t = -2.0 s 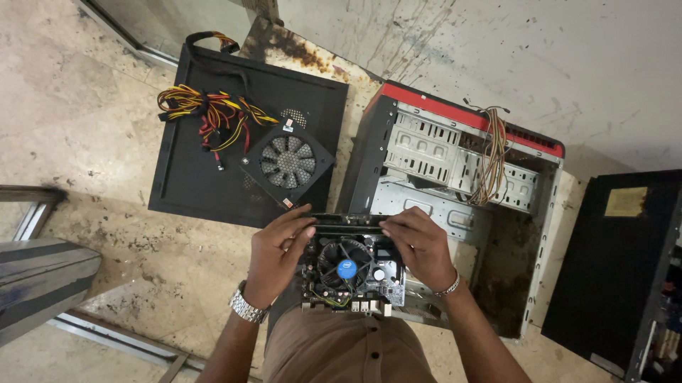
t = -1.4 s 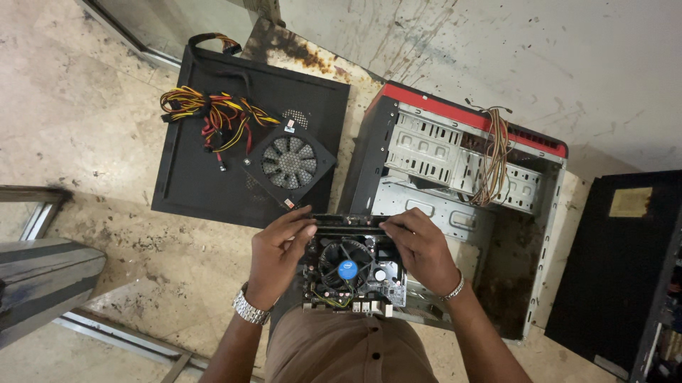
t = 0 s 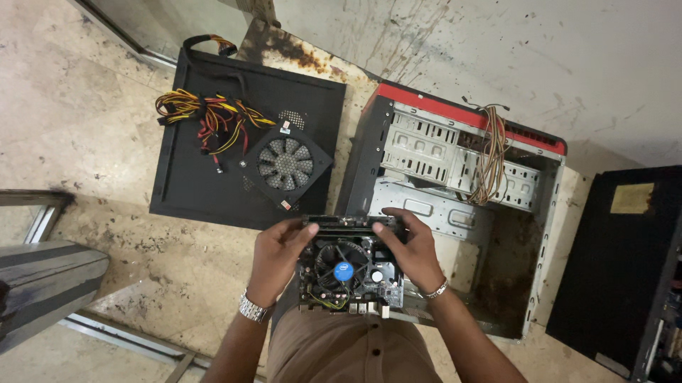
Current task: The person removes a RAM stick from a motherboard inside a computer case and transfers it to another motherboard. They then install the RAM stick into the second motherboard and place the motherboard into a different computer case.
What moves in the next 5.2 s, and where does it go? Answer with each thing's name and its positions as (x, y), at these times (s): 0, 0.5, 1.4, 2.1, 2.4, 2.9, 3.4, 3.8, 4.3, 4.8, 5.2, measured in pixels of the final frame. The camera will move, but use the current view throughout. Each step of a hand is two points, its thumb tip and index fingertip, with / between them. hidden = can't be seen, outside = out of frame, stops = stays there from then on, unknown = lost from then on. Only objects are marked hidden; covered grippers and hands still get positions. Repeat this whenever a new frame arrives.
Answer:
black motherboard with blue-label CPU fan: (350, 267) (350, 267) (352, 265) (475, 329) (509, 338) (569, 367) (560, 350) (503, 303) (438, 269) (434, 268) (448, 255)
green RAM stick: (345, 226) (347, 227) (345, 226) (472, 322) (505, 333) (570, 361) (569, 313) (504, 261) (445, 231) (445, 209) (480, 210)
left hand: (313, 228)/(306, 223) (319, 223)/(315, 218) (313, 223)/(312, 222) (447, 333)/(438, 293) (470, 335)/(464, 296) (552, 373)/(541, 329) (564, 312)/(543, 317) (445, 283)/(465, 256) (330, 272)/(346, 245) (381, 285)/(385, 278) (430, 303)/(435, 293)
right hand: (377, 226)/(385, 209) (372, 228)/(384, 216) (372, 225)/(383, 218) (514, 338)/(539, 296) (551, 350)/(573, 313) (604, 376)/(624, 342) (591, 318)/(598, 301) (567, 318)/(552, 284) (574, 336)/(556, 321) (554, 323)/(535, 282) (601, 347)/(591, 335)

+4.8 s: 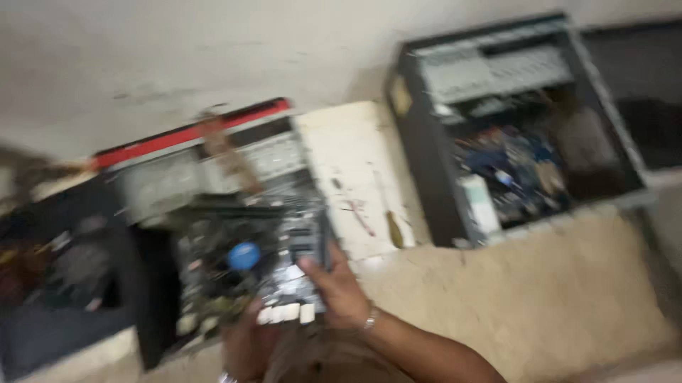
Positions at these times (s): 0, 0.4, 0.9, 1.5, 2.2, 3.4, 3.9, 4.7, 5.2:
black motherboard with blue-label CPU fan: (254, 266) (271, 246) (268, 261) (257, 245) (279, 260) (274, 269) (265, 275) (220, 288) (207, 290)
green RAM stick: (229, 212) (271, 192) (278, 205) (258, 195) (296, 198) (288, 210) (284, 217) (244, 231) (231, 237)
left hand: (255, 304)/(263, 294) (281, 297)/(271, 287) (278, 304)/(265, 291) (264, 301)/(264, 285) (260, 303)/(275, 294) (245, 327)/(267, 306) (256, 323)/(260, 311) (218, 347)/(211, 321) (200, 318)/(198, 293)
right hand: (301, 260)/(302, 230) (318, 261)/(319, 254) (253, 273)/(247, 271) (262, 272)/(256, 250) (260, 299)/(239, 251) (289, 275)/(279, 272) (245, 303)/(242, 298) (162, 328)/(173, 312) (164, 315)/(175, 282)

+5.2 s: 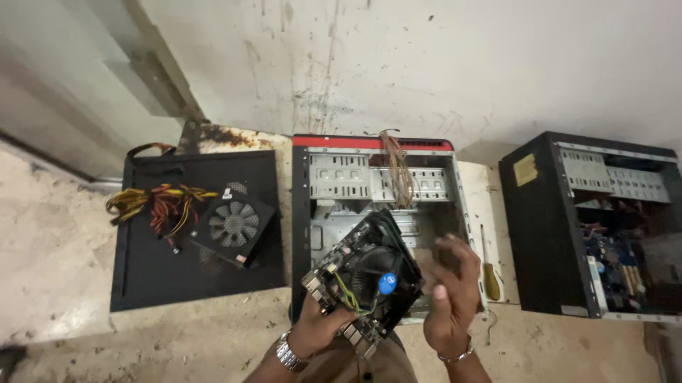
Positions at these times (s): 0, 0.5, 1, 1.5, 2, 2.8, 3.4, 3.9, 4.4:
black motherboard with blue-label CPU fan: (367, 283) (371, 283) (357, 268) (359, 276) (340, 267) (304, 252) (315, 265) (351, 268) (317, 296)
green RAM stick: (400, 240) (395, 236) (364, 224) (374, 235) (374, 238) (327, 214) (330, 228) (364, 230) (347, 259)
left hand: (359, 306)/(355, 283) (366, 303)/(367, 278) (362, 286)/(356, 264) (356, 296)/(350, 289) (294, 245)/(301, 249) (271, 272)/(270, 269) (301, 300)/(290, 279) (344, 289)/(328, 266) (272, 317)/(270, 310)
right hand: (443, 282)/(419, 261) (417, 279)/(401, 261) (382, 299)/(389, 249) (379, 304)/(387, 261) (479, 273)/(475, 257) (484, 291)/(480, 279) (426, 253)/(420, 238) (395, 292)/(402, 219) (418, 300)/(421, 252)

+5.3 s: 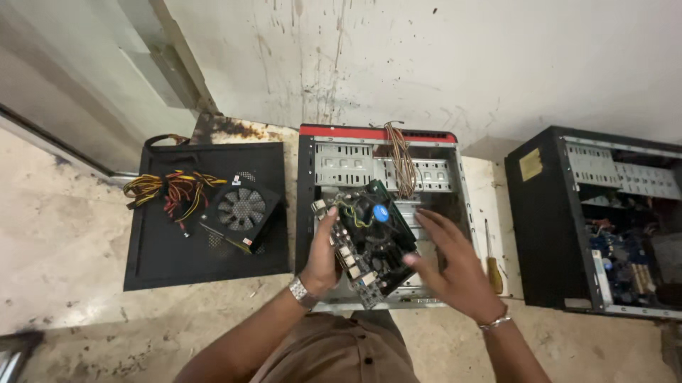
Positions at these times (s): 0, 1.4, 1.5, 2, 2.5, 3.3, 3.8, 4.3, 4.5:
black motherboard with blue-label CPU fan: (365, 240) (364, 239) (364, 239) (356, 240) (358, 240) (374, 234) (371, 252) (380, 238) (379, 238)
green RAM stick: (393, 211) (362, 194) (361, 194) (357, 195) (354, 192) (367, 208) (373, 215) (377, 209) (377, 209)
left hand: (330, 213)/(334, 207) (358, 275)/(345, 302) (359, 278)/(345, 303) (354, 273)/(339, 296) (356, 280)/(361, 276) (367, 257)/(373, 247) (358, 270)/(351, 273) (348, 242)/(343, 258) (335, 243)/(344, 247)
right hand: (406, 259)/(414, 213) (368, 270)/(362, 198) (370, 269)/(359, 201) (364, 265)/(345, 207) (355, 283)/(351, 192) (365, 262)/(365, 181) (426, 246)/(420, 236) (409, 248)/(407, 239) (412, 248)/(410, 238)

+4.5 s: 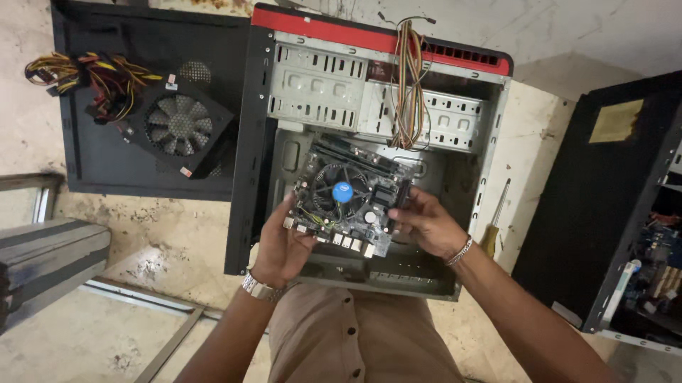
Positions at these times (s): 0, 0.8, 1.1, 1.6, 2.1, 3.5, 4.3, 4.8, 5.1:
black motherboard with blue-label CPU fan: (347, 198) (346, 207) (343, 212) (347, 217) (347, 218) (345, 215) (345, 213) (343, 210) (348, 215)
green RAM stick: (355, 159) (339, 175) (337, 182) (340, 189) (339, 191) (338, 188) (339, 185) (337, 184) (350, 189)
left hand: (286, 200)/(299, 205) (331, 192)/(318, 211) (333, 197)/(319, 223) (342, 197)/(323, 212) (337, 203)/(317, 220) (335, 201)/(312, 227) (335, 209)/(311, 219) (338, 211)/(312, 219) (342, 202)/(324, 188)
right hand: (388, 216)/(392, 201) (373, 214)/(380, 202) (372, 217)/(374, 210) (381, 214)/(386, 210) (380, 222)/(388, 217) (377, 216)/(386, 203) (378, 216)/(387, 203) (381, 219)/(391, 202) (420, 253)/(416, 234)

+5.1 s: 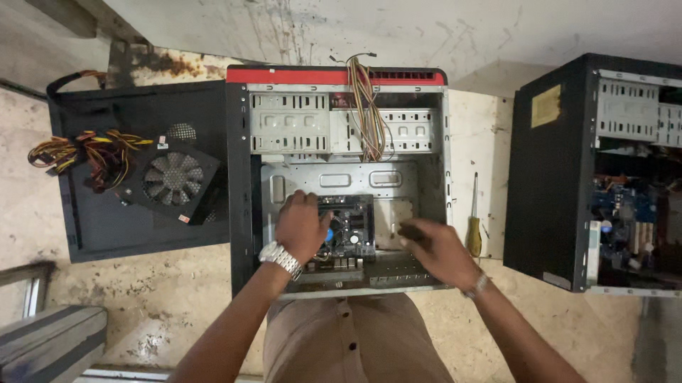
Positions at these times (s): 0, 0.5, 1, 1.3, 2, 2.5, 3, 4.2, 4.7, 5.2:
yellow-handled screwdriver: (473, 220) (473, 220) (477, 218) (492, 266) (518, 301) (514, 300) (528, 309) (447, 301) (428, 295) (430, 242)
small screw: hidden hidden hidden hidden hidden hidden hidden (346, 286) (336, 269) hidden
left hand: (331, 215)/(312, 207) (346, 233)/(333, 246) (444, 282)/(444, 264) (455, 190)/(457, 185) (445, 190)/(447, 185) (446, 195)/(449, 186) (463, 185)/(461, 189) (337, 293)/(339, 281) (329, 271)/(333, 261) (362, 226)/(367, 224)
right hand: (407, 242)/(401, 227) (478, 288)/(495, 272) (477, 237)/(482, 239) (500, 287)/(499, 277) (530, 327)/(529, 316) (531, 327)/(531, 314) (548, 337)/(543, 325) (505, 322)/(519, 297) (478, 313)/(490, 295) (452, 256)/(472, 241)

